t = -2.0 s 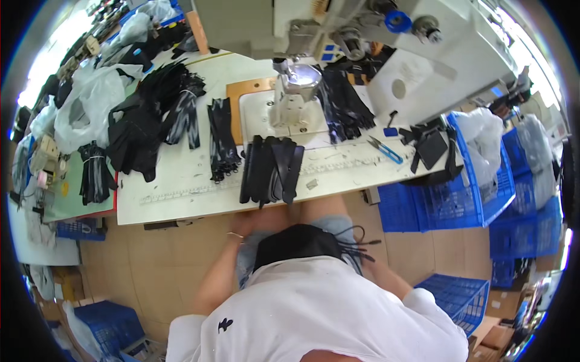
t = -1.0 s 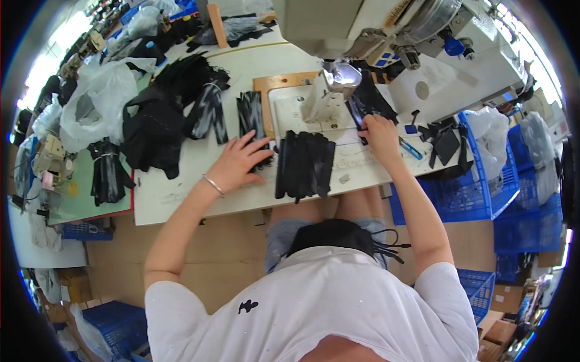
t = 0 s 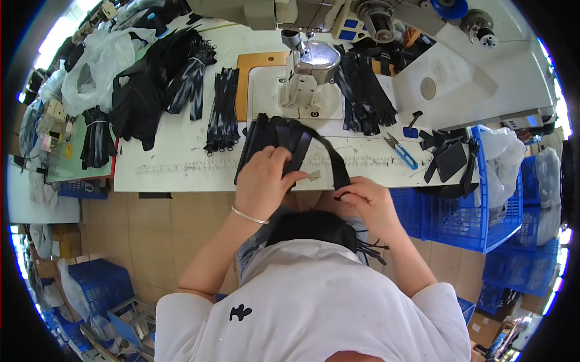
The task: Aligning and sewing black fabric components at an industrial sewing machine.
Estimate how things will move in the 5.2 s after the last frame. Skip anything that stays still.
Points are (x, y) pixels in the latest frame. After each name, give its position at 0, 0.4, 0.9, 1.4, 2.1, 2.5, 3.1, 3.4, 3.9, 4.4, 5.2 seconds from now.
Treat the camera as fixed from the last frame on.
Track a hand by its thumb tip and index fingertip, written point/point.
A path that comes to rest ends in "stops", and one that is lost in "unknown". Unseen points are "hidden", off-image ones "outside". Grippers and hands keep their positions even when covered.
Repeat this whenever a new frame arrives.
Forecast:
black zipper: (330, 152) (345, 170) (294, 143) (266, 128) (261, 109) (276, 94) (288, 105) (288, 102) (291, 103) (291, 103) (294, 95)
left hand: (299, 172)/(284, 168) (289, 180)/(280, 178) (268, 166)/(274, 156) (261, 139)/(268, 143) (280, 135)/(275, 149) (280, 95)/(278, 106) (286, 92)/(290, 103) (289, 85)/(288, 96) (290, 82)/(282, 94) (292, 81)/(287, 91) (296, 99)/(295, 109)
right hand: (347, 198)/(340, 194) (361, 208)/(359, 203) (312, 175)/(315, 171) (284, 155)/(288, 154) (286, 148)/(287, 157) (295, 144)/(295, 151) (299, 161)/(302, 166) (298, 154)/(299, 159) (297, 150)/(298, 157) (298, 147)/(297, 151) (302, 136)/(303, 138)

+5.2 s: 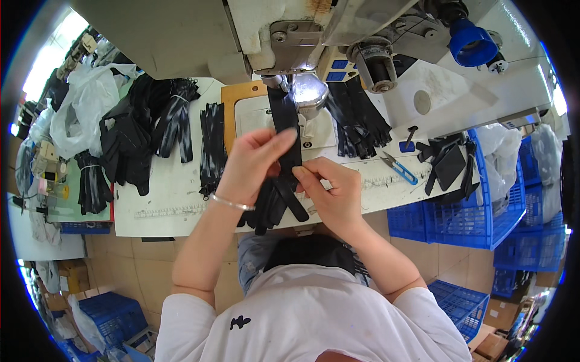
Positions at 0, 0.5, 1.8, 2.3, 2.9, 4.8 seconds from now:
black zipper: (286, 127) (286, 128) (284, 104) (276, 89) (218, 145) (218, 145)
black zipper: hidden hidden hidden hidden (351, 104) (333, 188)
left hand: (288, 134)/(289, 144) (288, 157)/(291, 158) (276, 88)/(276, 90) (269, 78)/(258, 82) (220, 162)/(214, 165) (292, 203)/(278, 196)
right hand: (299, 171)/(300, 173) (309, 164)/(306, 175) (295, 115)/(298, 128) (364, 161)/(362, 159) (352, 130)/(357, 123) (351, 235)/(347, 228)

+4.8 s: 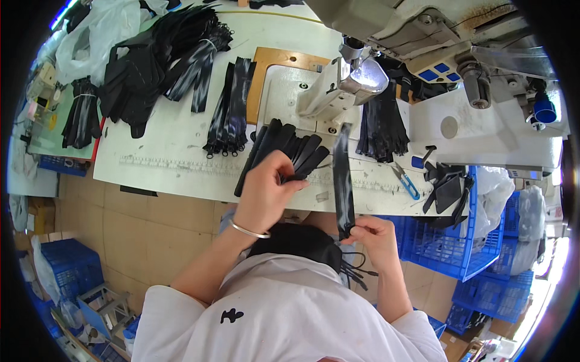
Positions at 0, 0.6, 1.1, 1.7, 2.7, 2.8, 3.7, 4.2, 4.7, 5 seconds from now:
black zipper: (343, 181) (285, 108) (296, 106) (307, 101) (329, 115) (330, 115) (332, 110) (332, 111) (334, 93) (332, 86)
left hand: (302, 186)/(291, 175) (279, 154)/(289, 159) (305, 153)/(302, 165) (312, 93)/(308, 107) (340, 85)/(335, 95) (343, 85)/(338, 95) (333, 140)/(332, 144) (328, 140)/(333, 142) (335, 106)/(334, 113) (338, 72)/(335, 77)
right hand: (350, 232)/(348, 225) (306, 167)/(309, 165) (313, 168)/(312, 175) (326, 166)/(323, 172) (332, 173)/(333, 176) (333, 173)/(334, 176) (339, 154)/(335, 159) (332, 164)/(332, 170) (337, 127)/(335, 138) (348, 92)/(343, 107)

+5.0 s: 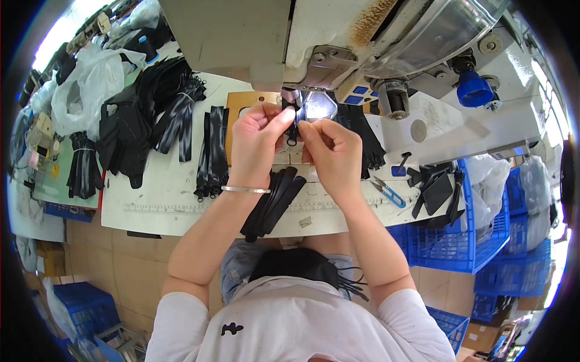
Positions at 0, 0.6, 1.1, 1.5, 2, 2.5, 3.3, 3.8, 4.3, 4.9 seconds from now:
black zipper: (291, 122) (287, 101) (210, 118) (220, 146) stops
black zipper: hidden hidden (353, 138) (401, 129) (276, 194) (281, 190) (262, 160) (257, 157) (281, 143) (292, 151)
left hand: (290, 110)/(289, 115) (286, 87)/(277, 92) (206, 138)/(207, 143) (223, 172)/(214, 182) (282, 216)/(275, 219) (245, 210)/(238, 203) (278, 189)/(273, 204) (276, 185)/(271, 202) (278, 137)/(283, 149) (293, 130)/(291, 143)
right hand: (302, 126)/(302, 140) (355, 190)/(352, 190) (349, 167)/(353, 158) (400, 152)/(396, 149) (302, 254)/(297, 248) (307, 233)/(305, 226) (287, 200)/(288, 205) (286, 197)/(285, 203) (301, 204)/(304, 205) (300, 205)/(303, 206)

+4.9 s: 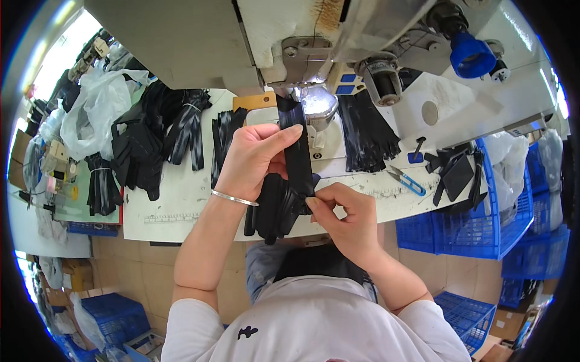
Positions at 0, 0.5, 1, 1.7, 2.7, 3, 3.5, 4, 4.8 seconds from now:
black zipper: (297, 149) (297, 145) (300, 146) (301, 145) (293, 110) (287, 108) (210, 121) (234, 189) (222, 196)
blue thread snips: (409, 182) (409, 182) (409, 182) (409, 182) (409, 182) (409, 182) (398, 179) (372, 191) (283, 188)
left hand: (295, 128)/(295, 141) (295, 122)/(290, 141) (302, 185)/(313, 168) (301, 176)/(303, 175) (285, 94)/(282, 99) (282, 91)/(281, 94) (214, 136)/(220, 135) (249, 191)/(254, 190) (250, 199)/(246, 192)
right hand: (311, 204)/(314, 204) (310, 198)/(314, 199) (314, 188)/(317, 186) (314, 193)/(315, 199) (334, 147)/(334, 152) unknown

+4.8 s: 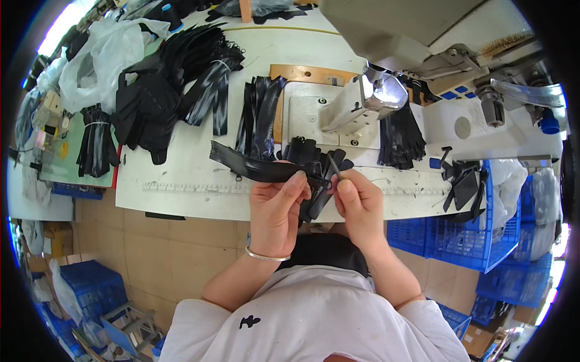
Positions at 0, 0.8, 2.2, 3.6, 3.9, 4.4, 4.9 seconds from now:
blue thread snips: (335, 170) (335, 207) (445, 180) (445, 180) (445, 180) (445, 180) hidden
black zipper: hidden hidden hidden (403, 133) (410, 132) (412, 124) (439, 123)
left hand: (300, 177)/(294, 168) (299, 186)/(294, 174) (322, 216)/(310, 192) outside outside (381, 235)/(387, 221) (396, 158)/(404, 137)
right hand: (337, 181)/(329, 186) (341, 196)/(324, 218) (523, 264)/(480, 302) (402, 156)/(402, 154) (411, 153)/(406, 152) (411, 140)/(413, 137) (432, 136)/(429, 133)

